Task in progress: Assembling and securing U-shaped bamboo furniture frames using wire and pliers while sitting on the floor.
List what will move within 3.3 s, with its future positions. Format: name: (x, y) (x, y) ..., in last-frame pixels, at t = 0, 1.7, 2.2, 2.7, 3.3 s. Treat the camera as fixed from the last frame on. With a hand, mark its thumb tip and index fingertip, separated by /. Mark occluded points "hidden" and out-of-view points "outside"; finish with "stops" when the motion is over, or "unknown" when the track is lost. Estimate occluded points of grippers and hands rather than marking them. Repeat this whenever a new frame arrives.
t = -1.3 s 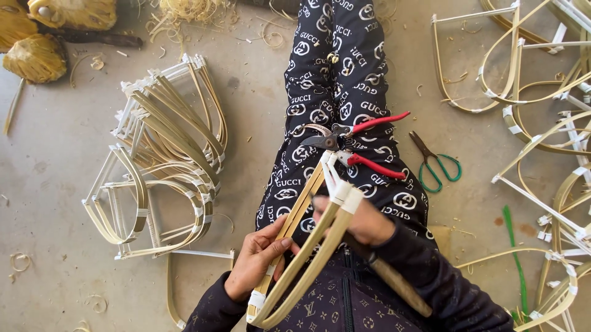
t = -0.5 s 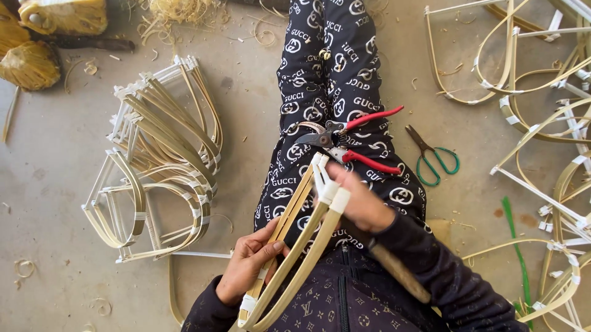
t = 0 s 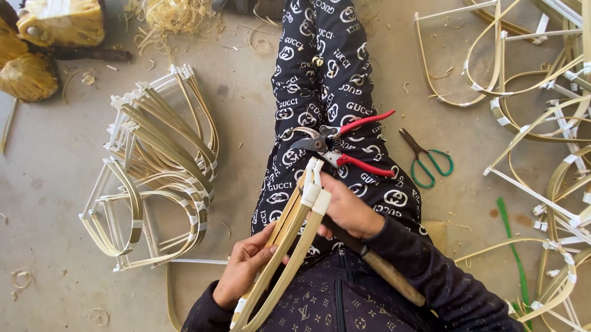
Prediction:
red-handled pruning shears: (333, 146) (333, 146) (343, 149) (379, 128) (379, 128)
U-shaped bamboo frame with white crossbar: (282, 247) (533, 116) hidden hidden hidden
right hand: (308, 198)/(297, 184) (543, 185)/(521, 169) (384, 150)/(374, 140) (303, 111)/(295, 93) (286, 120)/(287, 105)

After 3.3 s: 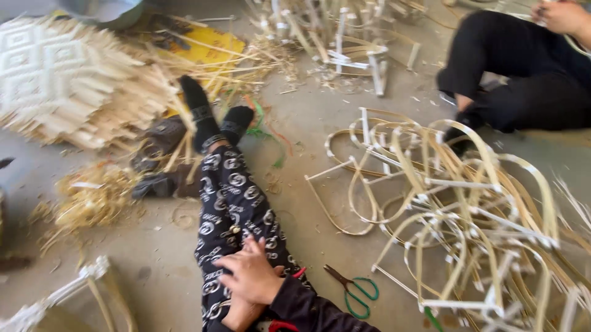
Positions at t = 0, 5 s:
red-handled pruning shears: (288, 300) (288, 317)
right hand: (220, 283)/(219, 267) (296, 313)/(292, 283)

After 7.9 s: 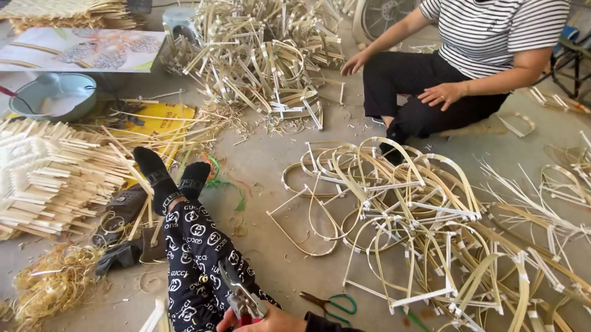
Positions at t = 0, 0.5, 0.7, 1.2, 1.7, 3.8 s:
red-handled pruning shears: (242, 300) (247, 308) (250, 313) (256, 323) outside (213, 308)
U-shaped bamboo frame with white crossbar: hidden hidden hidden outside outside (211, 330)

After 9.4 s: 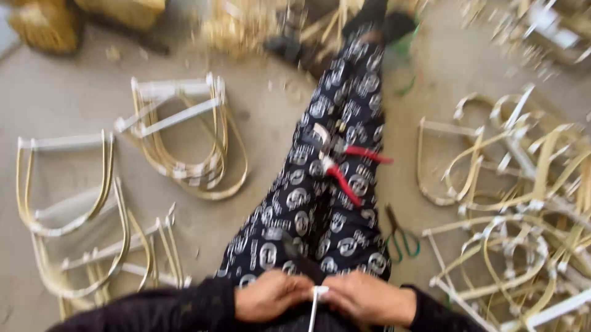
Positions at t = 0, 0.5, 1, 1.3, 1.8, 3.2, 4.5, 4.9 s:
red-handled pruning shears: (334, 159) (334, 159) (334, 159) (334, 159) (334, 159) hidden (343, 270) (383, 276)
U-shaped bamboo frame with white crossbar: (315, 309) outside (304, 322) (306, 321) (313, 325) outside (310, 308) (308, 310)
left hand: (309, 297)/(313, 298) (311, 308)/(311, 310) (308, 278)/(327, 262) (309, 277)/(325, 267) (311, 281)/(323, 271) (316, 312)/(321, 310) (299, 260)/(308, 250) (303, 265)/(315, 259)
right hand: (324, 298)/(332, 300) (323, 308)/(332, 313) (355, 266)/(345, 260) (337, 284)/(331, 271) (340, 288)/(331, 274) (332, 309)/(333, 315) (347, 286)/(343, 273) (350, 287)/(346, 275)

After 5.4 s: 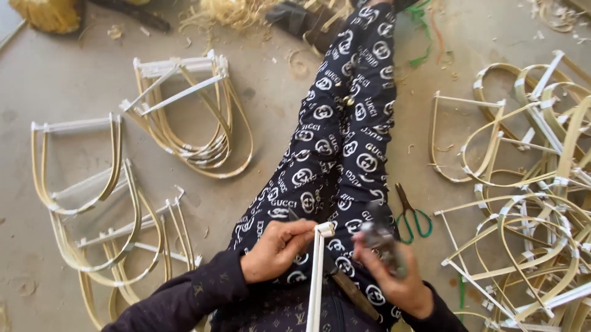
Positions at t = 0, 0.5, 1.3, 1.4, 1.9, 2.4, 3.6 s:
red-handled pruning shears: (381, 245) (350, 247) (349, 257) (350, 257) (347, 242) (387, 196) (432, 229)
U-shaped bamboo frame with white crossbar: (316, 280) (314, 286) (307, 287) (307, 289) (310, 285) (303, 212) (320, 274)
left hand: (312, 234)/(323, 232) (316, 237)/(331, 223) (318, 246)/(336, 231) (318, 247)/(336, 233) (312, 238)/(330, 225) (254, 199)/(265, 162) (322, 229)/(333, 221)
right hand: (361, 258)/(356, 240) (350, 267)/(355, 219) (347, 272)/(355, 225) (345, 271)/(354, 224) (350, 244)/(350, 223) (355, 214)/(354, 191) (402, 222)/(414, 203)

